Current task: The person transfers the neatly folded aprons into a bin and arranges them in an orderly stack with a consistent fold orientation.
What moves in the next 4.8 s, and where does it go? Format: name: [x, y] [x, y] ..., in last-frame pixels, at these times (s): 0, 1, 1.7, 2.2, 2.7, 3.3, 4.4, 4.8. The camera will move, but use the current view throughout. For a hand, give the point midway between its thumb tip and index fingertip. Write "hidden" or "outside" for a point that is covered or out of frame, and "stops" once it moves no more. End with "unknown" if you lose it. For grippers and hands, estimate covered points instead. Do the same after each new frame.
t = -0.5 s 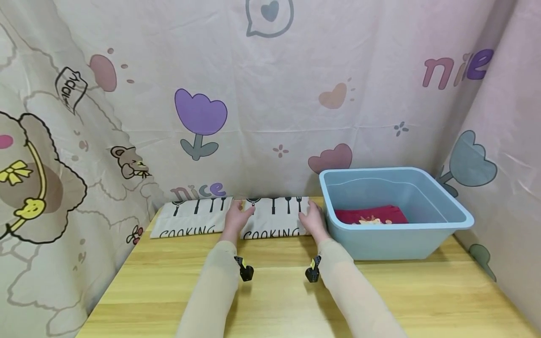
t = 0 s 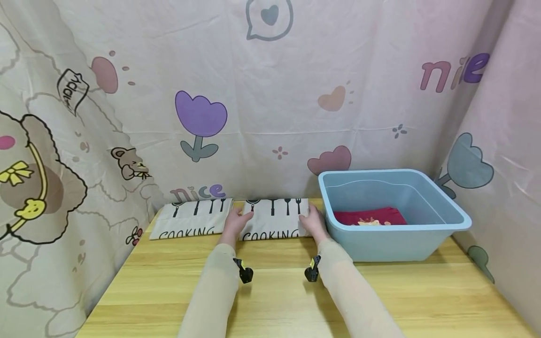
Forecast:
folded white apron with black utensil print: [275, 219] [273, 229] [269, 232] [263, 229] [261, 225] [253, 220] [259, 201] [276, 193]
left hand: [239, 211] [232, 225] [229, 229] [223, 227] [216, 220] [206, 213] [208, 192] [222, 183]
right hand: [300, 210] [303, 224] [298, 223] [294, 220] [293, 217] [289, 210] [300, 189] [317, 182]

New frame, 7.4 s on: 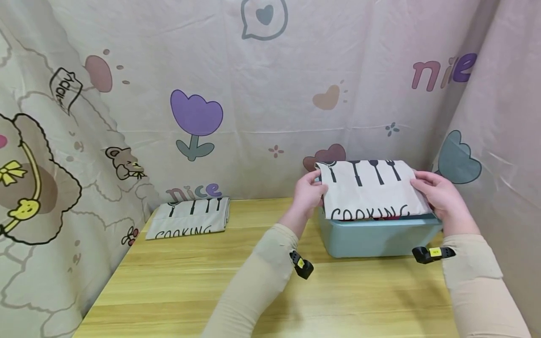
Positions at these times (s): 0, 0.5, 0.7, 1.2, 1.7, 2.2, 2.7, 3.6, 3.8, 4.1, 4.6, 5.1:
folded white apron with black utensil print: [373, 190] [378, 190] [378, 190] [373, 214] stops
left hand: [321, 178] [326, 178] [327, 178] [334, 180] [338, 178] [335, 186] [327, 192] [306, 204] [299, 205] [287, 207] [260, 211] [234, 213]
right hand: [409, 177] [415, 175] [416, 176] [417, 181] [404, 179] [391, 181] [381, 184] [355, 194] [349, 195] [337, 199] [314, 206] [289, 217]

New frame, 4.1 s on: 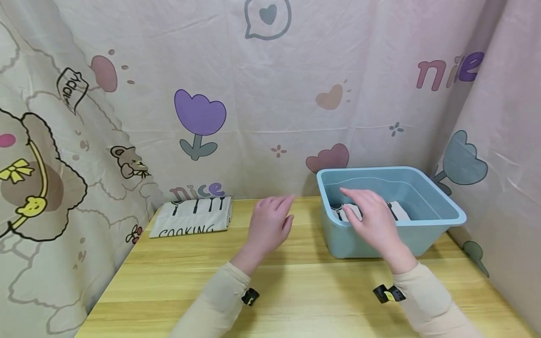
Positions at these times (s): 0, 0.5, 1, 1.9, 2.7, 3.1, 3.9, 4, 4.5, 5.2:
folded white apron with black utensil print: [192, 216] [192, 216] [192, 216] [192, 216] [192, 217] [204, 226] [235, 238] [239, 240] [252, 245] [252, 245]
left hand: [289, 207] [263, 211] [236, 212] [213, 220] [214, 234] [228, 244] [262, 261] [266, 263] [278, 269] [254, 239]
right hand: [339, 200] [316, 206] [291, 216] [278, 229] [277, 229] [276, 227] [284, 223] [285, 223] [288, 224] [290, 225]

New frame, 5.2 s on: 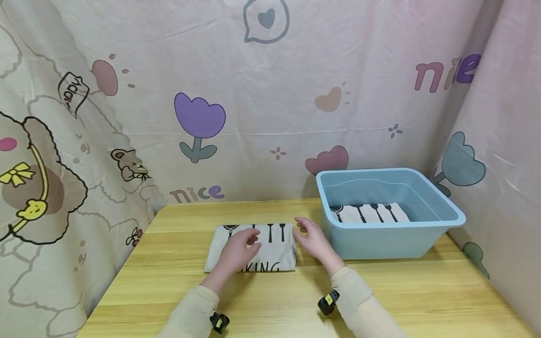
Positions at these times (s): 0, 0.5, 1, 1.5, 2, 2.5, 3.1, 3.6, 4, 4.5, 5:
folded white apron with black utensil print: [252, 247] [252, 247] [252, 247] [252, 247] [252, 247] [253, 247] [253, 247] [251, 242] [249, 236] [245, 230] [241, 224]
left hand: [254, 241] [228, 236] [211, 233] [204, 237] [204, 240] [208, 242] [208, 243] [205, 237] [200, 231] [195, 224] [188, 217]
right hand: [290, 227] [290, 229] [291, 234] [289, 236] [290, 238] [290, 238] [287, 237] [287, 232] [287, 226] [286, 218] [284, 210]

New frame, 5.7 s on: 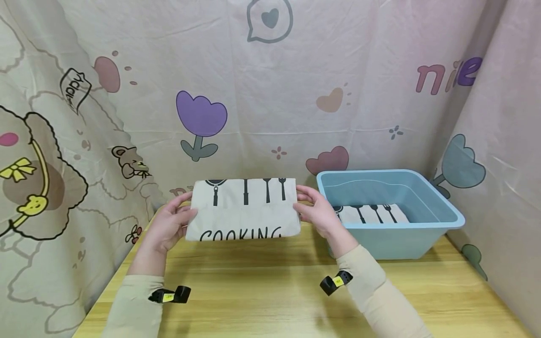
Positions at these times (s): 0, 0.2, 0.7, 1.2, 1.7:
folded white apron with black utensil print: [243, 209] [249, 206] [271, 198] [299, 195] [330, 189]
left hand: [189, 200] [193, 197] [215, 191] [243, 186] [275, 181]
right hand: [290, 196] [296, 192] [318, 185] [345, 182] [375, 176]

